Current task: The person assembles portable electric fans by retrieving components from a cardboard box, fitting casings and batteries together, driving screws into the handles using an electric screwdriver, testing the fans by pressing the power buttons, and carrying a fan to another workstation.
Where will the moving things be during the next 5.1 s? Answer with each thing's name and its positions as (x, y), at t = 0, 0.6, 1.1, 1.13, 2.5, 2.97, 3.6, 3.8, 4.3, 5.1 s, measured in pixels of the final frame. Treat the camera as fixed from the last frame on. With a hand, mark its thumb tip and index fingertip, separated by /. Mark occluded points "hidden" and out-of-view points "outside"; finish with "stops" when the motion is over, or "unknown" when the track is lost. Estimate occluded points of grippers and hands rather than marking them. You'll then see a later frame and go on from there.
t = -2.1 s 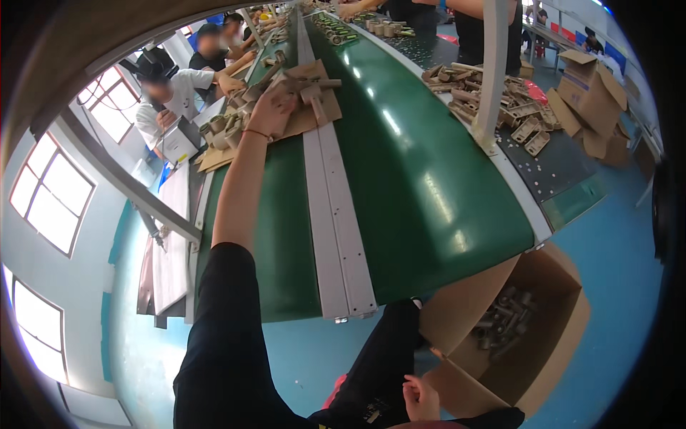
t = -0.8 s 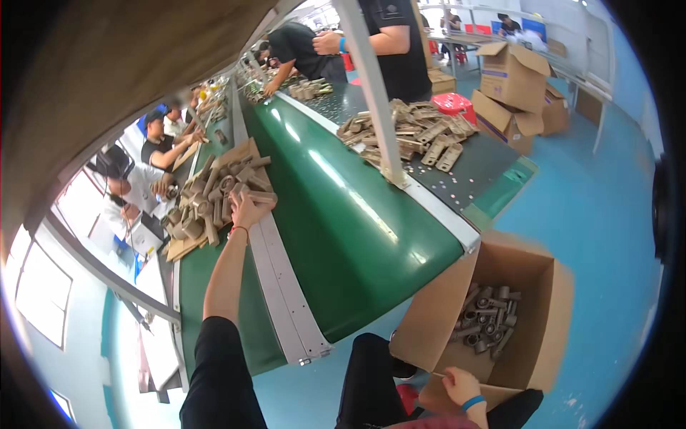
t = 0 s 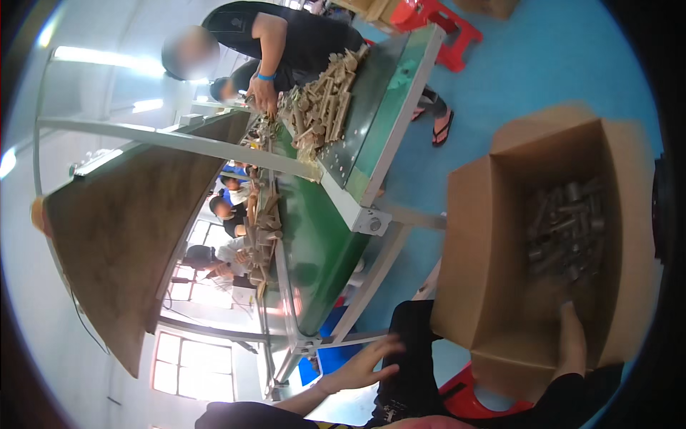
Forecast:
beige handheld fan with exposed motor: hidden hidden (579, 243) (579, 243) (339, 398) (378, 405) (362, 376) (362, 363) (379, 347) (428, 365)
beige fan handle cover: hidden hidden hidden hidden (344, 407) (386, 399) (378, 388) (373, 380) (376, 369) (409, 378)
left hand: (393, 381)/(400, 352) (405, 358)/(386, 337) (407, 356)/(391, 335) (408, 356)/(392, 335) (326, 410)/(351, 374) (354, 413)/(388, 390) (317, 362)/(347, 334) (311, 356)/(339, 319) (376, 378)/(395, 358) (432, 376)/(424, 347)
right hand: (553, 295)/(555, 283) (581, 259)/(584, 240) (574, 258)/(586, 238) (574, 259)/(586, 240) (345, 419)/(346, 376) (385, 400)/(399, 382) (397, 392)/(408, 382) (397, 388)/(400, 379) (368, 386)/(390, 356) (398, 366)/(429, 354)

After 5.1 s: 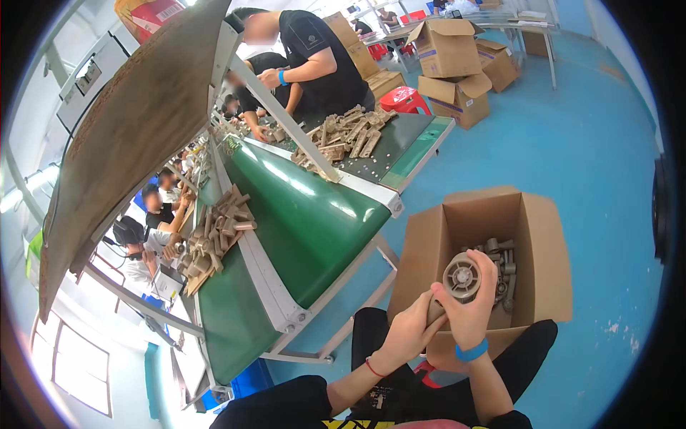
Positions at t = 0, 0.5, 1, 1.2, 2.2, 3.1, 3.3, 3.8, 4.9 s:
beige handheld fan with exposed motor: (452, 290) (448, 266) (370, 152) (371, 159) (372, 165) (371, 165) (371, 161) (390, 197) (362, 263)
beige fan handle cover: (436, 309) (405, 287) (359, 164) (363, 169) (365, 171) (365, 171) (365, 169) (344, 209) (389, 304)
left hand: (443, 315)/(435, 293) (420, 293)/(404, 274) (370, 178)/(351, 167) (369, 179)/(356, 168) (370, 180)/(363, 170) (364, 180)/(360, 171) (366, 177)/(362, 167) (356, 224)/(367, 223) (356, 274)/(386, 247)
right hand: (440, 287)/(471, 254) (444, 249)/(470, 226) (365, 154)/(387, 139) (364, 158)/(383, 140) (362, 141)/(379, 134) (348, 125)/(352, 115) (345, 98)/(349, 88) (422, 173)/(397, 170) (396, 298)/(388, 266)

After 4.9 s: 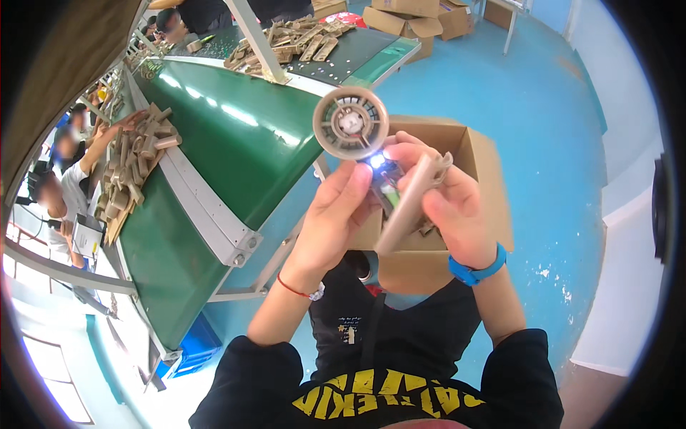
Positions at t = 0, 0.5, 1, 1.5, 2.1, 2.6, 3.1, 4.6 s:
beige handheld fan with exposed motor: (368, 152) (359, 152) (358, 177) (344, 191) (337, 198) (338, 209) (339, 213) (307, 213)
beige fan handle cover: (411, 202) (406, 200) (386, 200) (375, 209) (369, 225) (366, 233) (370, 238) (331, 249)
left hand: (365, 165)/(384, 140) (347, 174)/(366, 143) (358, 204)/(372, 166) (354, 201)/(369, 171) (363, 206)/(289, 151) (368, 231)/(305, 149) (343, 233)/(306, 146) (277, 210)/(286, 157)
right hand: (424, 193)/(404, 157) (388, 226)/(401, 159) (378, 219)/(375, 161) (386, 232)/(387, 197) (366, 246)/(382, 227) (372, 247)/(371, 207) (382, 252)/(377, 212) (334, 272)/(336, 215)

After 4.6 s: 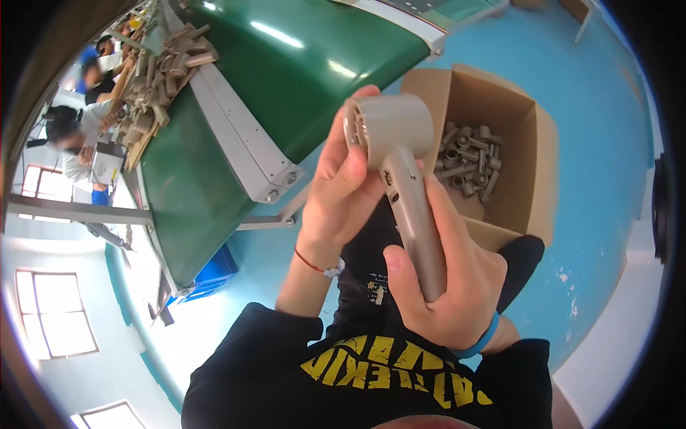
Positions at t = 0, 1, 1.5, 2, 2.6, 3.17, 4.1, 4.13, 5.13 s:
beige handheld fan with exposed motor: (402, 177) (164, 101) (164, 74) hidden hidden hidden hidden hidden hidden
beige handheld fan with black hub and display: hidden hidden hidden hidden (453, 190) (450, 197) (435, 204) (439, 198) (458, 210)
left hand: (356, 162)/(363, 89) (154, 99)/(161, 90) (185, 82)/(189, 72) (396, 233)/(403, 210) (429, 161)/(426, 134) (431, 164)/(426, 134) (434, 166)/(431, 135) (432, 166)/(429, 135) (428, 252)/(436, 200)
right hand: (406, 251)/(426, 181) (422, 222)/(408, 230) (435, 236)/(428, 241) (480, 186)/(479, 185) (446, 205)/(452, 191) (444, 198)/(449, 194) (432, 216)/(430, 214) (436, 214)/(434, 212) (499, 235)/(528, 170)

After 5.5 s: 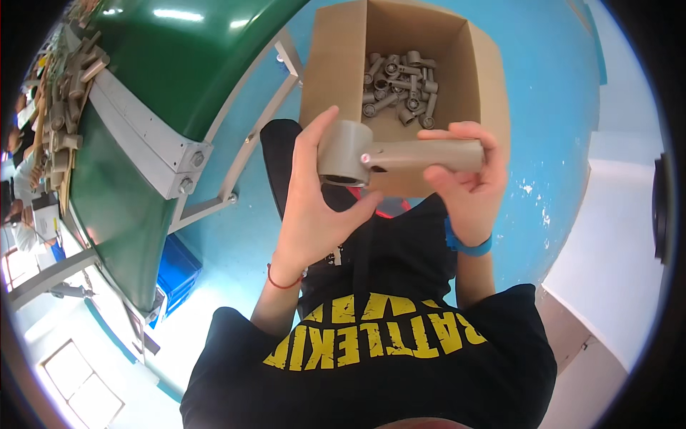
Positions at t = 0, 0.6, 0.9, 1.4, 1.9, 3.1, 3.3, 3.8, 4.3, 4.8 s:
beige handheld fan with black hub and display: (390, 156) (399, 169) (404, 167) (366, 176) (360, 191) (377, 200) (383, 200) (380, 236) (375, 268) (384, 304)
left hand: (371, 194)/(336, 117) (387, 198)/(374, 143) (395, 204)/(379, 147) (364, 194)/(327, 128) (354, 234)/(323, 125) (360, 150)/(374, 133) (363, 129)/(390, 140) (338, 176)/(381, 200) (361, 223)/(388, 247) (360, 275)/(390, 285)
right hand: (428, 167)/(454, 116) (425, 181)/(427, 140) (473, 134)/(446, 120) (423, 186)/(423, 162) (402, 223)/(408, 180) (399, 195)/(361, 215) (393, 199)/(365, 218) (388, 249)/(394, 221) (393, 247)/(389, 231) (397, 277)/(398, 265)

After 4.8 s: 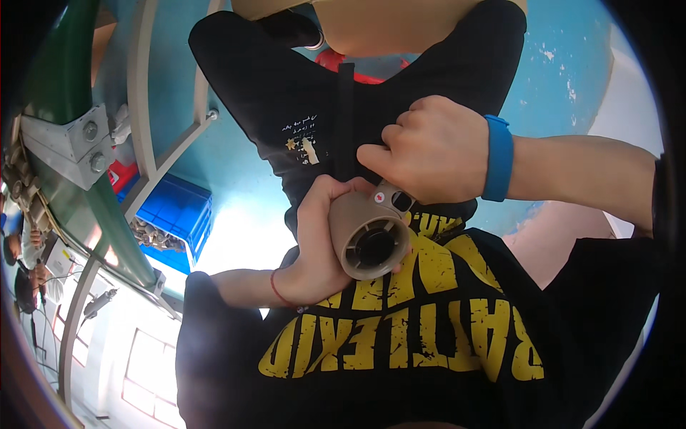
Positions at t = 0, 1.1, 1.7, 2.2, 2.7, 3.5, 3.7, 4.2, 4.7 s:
beige handheld fan with black hub and display: (384, 214) (354, 185) (351, 178) (362, 163) (382, 224) (375, 217) (365, 195) (371, 182) (325, 185)
left hand: (340, 180)/(389, 184) (239, 137)/(340, 155) (253, 136)/(337, 156) (299, 104)/(346, 140) (383, 264)/(371, 202) (377, 250)/(365, 199) (367, 246)/(352, 173) (345, 208)/(365, 150) (334, 168)/(350, 172)
right hand: (398, 170)/(396, 154) (371, 217)/(375, 179) (353, 214)/(367, 194) (363, 187)/(362, 178) (391, 243)/(399, 215) (387, 242)/(392, 220) (389, 230)/(383, 198) (414, 175)/(398, 138) (357, 115)/(350, 99)

